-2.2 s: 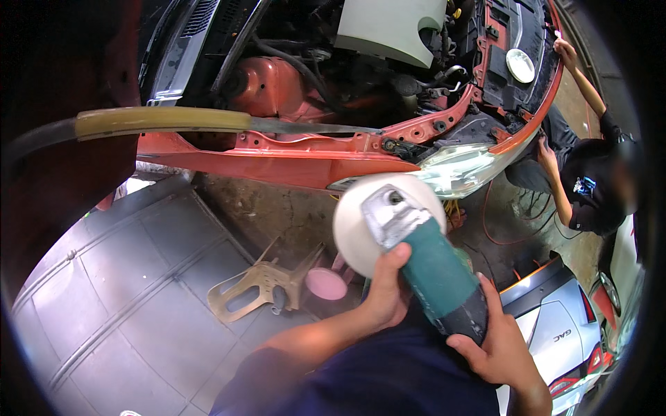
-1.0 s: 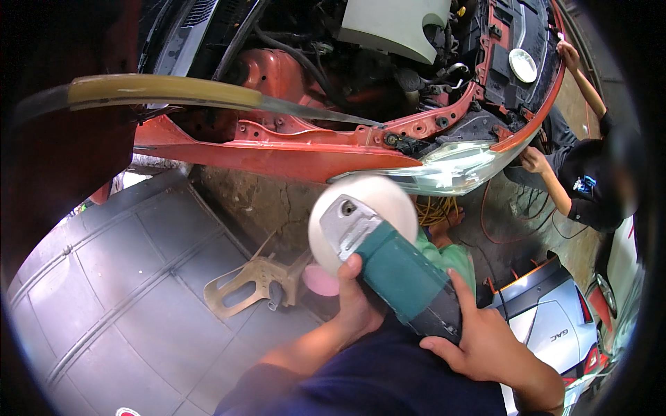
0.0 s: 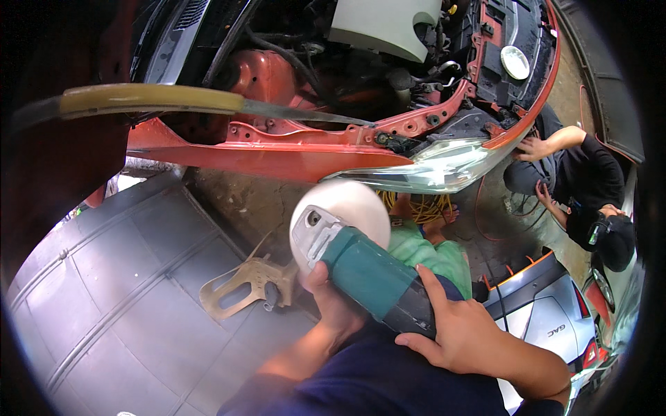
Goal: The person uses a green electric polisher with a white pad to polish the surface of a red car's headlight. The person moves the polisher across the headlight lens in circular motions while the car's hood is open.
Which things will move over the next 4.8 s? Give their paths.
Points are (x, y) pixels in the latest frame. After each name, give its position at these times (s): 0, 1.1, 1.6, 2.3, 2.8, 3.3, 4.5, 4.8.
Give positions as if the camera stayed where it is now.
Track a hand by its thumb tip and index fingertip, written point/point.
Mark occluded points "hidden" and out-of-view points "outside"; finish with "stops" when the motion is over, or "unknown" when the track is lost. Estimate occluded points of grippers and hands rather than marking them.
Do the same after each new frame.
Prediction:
green electric polisher with white pad: (352, 255) (386, 240) (460, 248) (435, 250) (451, 249) (419, 241) (461, 236) (471, 233)
left hand: (309, 262)/(356, 236) (365, 237)/(397, 227) (473, 251)/(465, 235) (431, 252)/(438, 239) (459, 252)/(454, 236) (406, 230)/(423, 223) (467, 226)/(463, 220) (482, 221)/(477, 216)
right hand: (399, 341)/(431, 267) (431, 326)/(456, 259) (476, 338)/(505, 287) (455, 334)/(486, 279) (464, 335)/(494, 285) (454, 328)/(483, 267) (483, 327)/(509, 278) (491, 323)/(513, 282)

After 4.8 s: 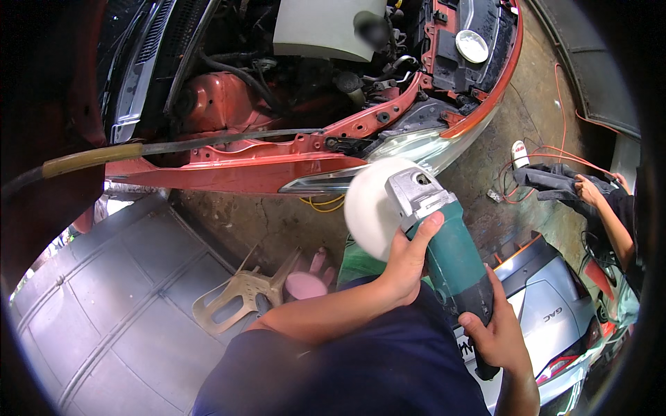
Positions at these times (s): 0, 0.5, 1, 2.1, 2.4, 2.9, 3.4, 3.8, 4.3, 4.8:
green electric polisher with white pad: (430, 227) (419, 231) (379, 239) (391, 240) (348, 241) (423, 228) (359, 245) (435, 244) (397, 245) (364, 248)
left hand: (435, 212)/(438, 208) (423, 219)/(426, 215) (373, 234)/(386, 229) (390, 266)/(398, 234) (344, 267)/(359, 230) (437, 248)/(432, 224) (357, 263)/(360, 238) (447, 257)/(450, 242) (410, 254)/(423, 248) (341, 239)/(396, 248)
right hand: (459, 318)/(487, 273) (450, 324)/(480, 271) (419, 332)/(452, 272) (413, 285)/(430, 254) (390, 275)/(394, 240) (429, 277)/(448, 249) (394, 298)/(408, 258) (426, 323)/(447, 301) (399, 332)/(440, 293) (375, 339)/(419, 294)

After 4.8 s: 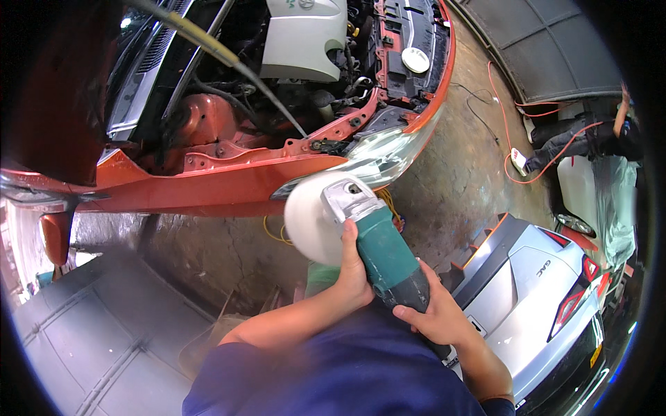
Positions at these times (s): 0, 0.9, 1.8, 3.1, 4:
green electric polisher with white pad: (362, 227) (400, 221) (412, 216) (366, 242) (360, 232)
left hand: (343, 216)/(390, 222) (384, 202)/(422, 214) (393, 201)/(432, 214) (360, 237)/(380, 237) (361, 230)/(370, 230)
right hand: (397, 310)/(421, 263) (419, 298)/(438, 261) (425, 296)/(448, 261) (384, 299)/(403, 263) (366, 288)/(389, 258)

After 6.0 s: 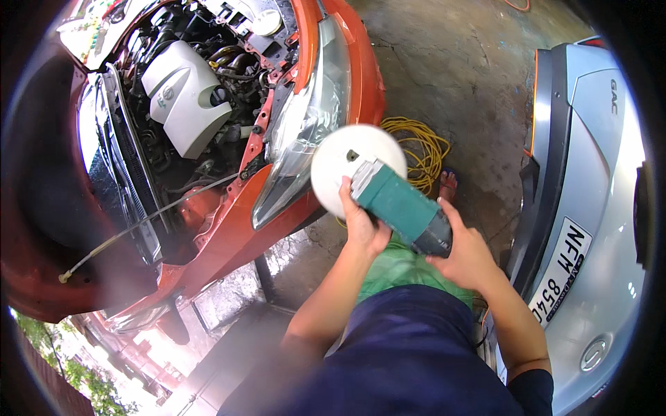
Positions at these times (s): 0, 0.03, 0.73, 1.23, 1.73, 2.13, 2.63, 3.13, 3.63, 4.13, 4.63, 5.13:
green electric polisher with white pad: (381, 189) (383, 187) (371, 200) (360, 190) (327, 148) (320, 140) (322, 121) (339, 120) (327, 131) (306, 138) (363, 83) (327, 125)
left hand: (336, 181)/(374, 169) (342, 174)/(378, 163) (355, 194)/(379, 191) (323, 180)/(370, 170) (288, 145)/(341, 121) (284, 147)/(327, 111) (290, 131)/(330, 99) (307, 129)/(347, 97) (298, 146)/(336, 106) (281, 155)/(312, 111) (322, 87)/(368, 63) (298, 137)/(337, 98)
right hand: (429, 261)/(440, 201) (432, 255)/(444, 196) (414, 262)/(418, 216) (415, 270)/(433, 196) (388, 220)/(411, 139) (400, 172)/(399, 101) (398, 156)/(411, 92) (433, 150)/(422, 86) (420, 149)/(403, 85) (391, 148)/(379, 85) (454, 114)/(450, 67) (420, 131)/(410, 76)

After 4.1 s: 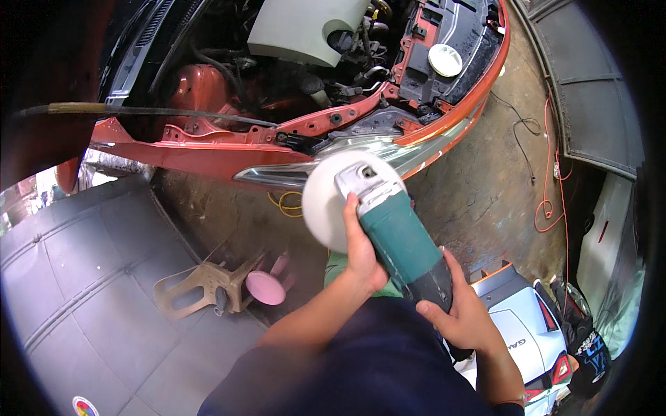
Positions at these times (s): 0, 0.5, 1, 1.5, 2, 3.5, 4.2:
green electric polisher with white pad: (380, 214) (439, 221) (398, 221) (447, 212) (421, 224) (435, 217) (446, 214)
left hand: (348, 196)/(400, 196) (425, 193)/(455, 211) (372, 199)/(419, 206) (429, 179)/(467, 196) (400, 198)/(441, 210) (415, 199)/(447, 208) (429, 189)/(460, 203)
right hand: (422, 310)/(448, 251) (452, 310)/(475, 272) (437, 311)/(460, 260) (475, 294)/(493, 255) (453, 312)/(473, 270) (456, 308)/(481, 260) (464, 302)/(487, 261)

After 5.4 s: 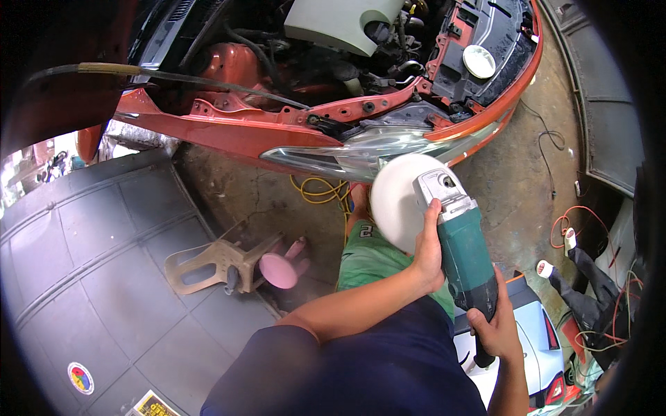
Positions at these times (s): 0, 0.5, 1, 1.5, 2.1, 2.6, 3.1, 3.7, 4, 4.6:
green electric polisher with white pad: (447, 223) (311, 224) (364, 239) (309, 212) (278, 214) (281, 206) (262, 211) (271, 203) (257, 212) (262, 200)
left hand: (426, 200)/(461, 209) (267, 238)/(319, 203) (319, 241)/(377, 218) (271, 203)/(324, 190) (247, 202)/(304, 194) (253, 189)/(307, 182) (235, 198)/(287, 189) (246, 187)/(299, 182) (233, 197)/(282, 188) (238, 189)/(290, 181)
right hand: (464, 314)/(492, 266) (363, 295)/(372, 235) (411, 310)/(431, 252) (362, 298)/(388, 227) (318, 308)/(355, 236) (296, 304)/(354, 237) (277, 311)/(328, 239) (277, 304)/(344, 241) (273, 301)/(332, 238) (279, 304)/(328, 231)

